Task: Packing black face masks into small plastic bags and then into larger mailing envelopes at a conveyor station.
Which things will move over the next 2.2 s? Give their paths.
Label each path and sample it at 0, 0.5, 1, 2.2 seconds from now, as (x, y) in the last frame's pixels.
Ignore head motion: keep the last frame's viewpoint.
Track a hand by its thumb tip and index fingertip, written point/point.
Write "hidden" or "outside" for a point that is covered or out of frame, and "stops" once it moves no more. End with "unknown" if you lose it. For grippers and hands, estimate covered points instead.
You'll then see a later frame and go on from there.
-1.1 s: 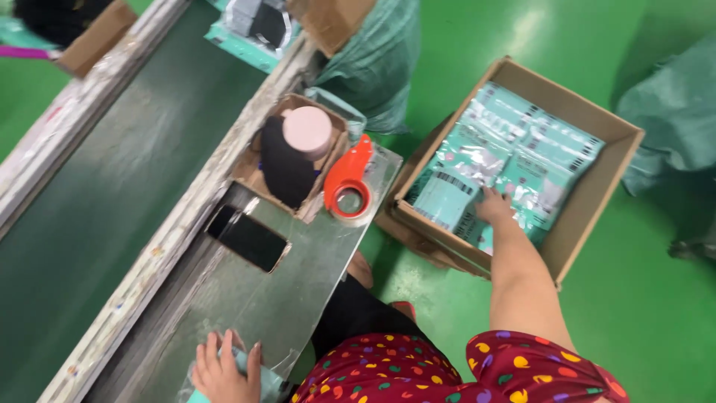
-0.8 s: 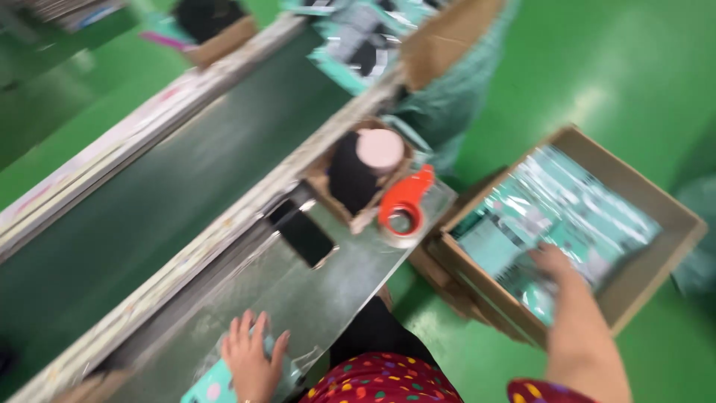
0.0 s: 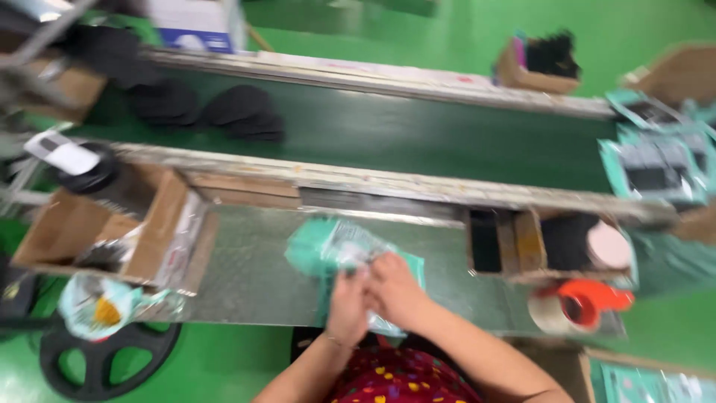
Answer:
stack of teal plastic mask bags: (338, 251) (313, 233) (291, 216) (280, 207)
single teal printed mask bag: (386, 293) (395, 285) (400, 282) (390, 284)
left hand: (368, 274)/(368, 262) (284, 245)/(293, 236) (275, 204)/(258, 192) (214, 208)/(204, 191)
right hand: (370, 302)/(371, 291) (413, 311)/(413, 308) (433, 299)/(431, 298) (428, 261)/(430, 239)

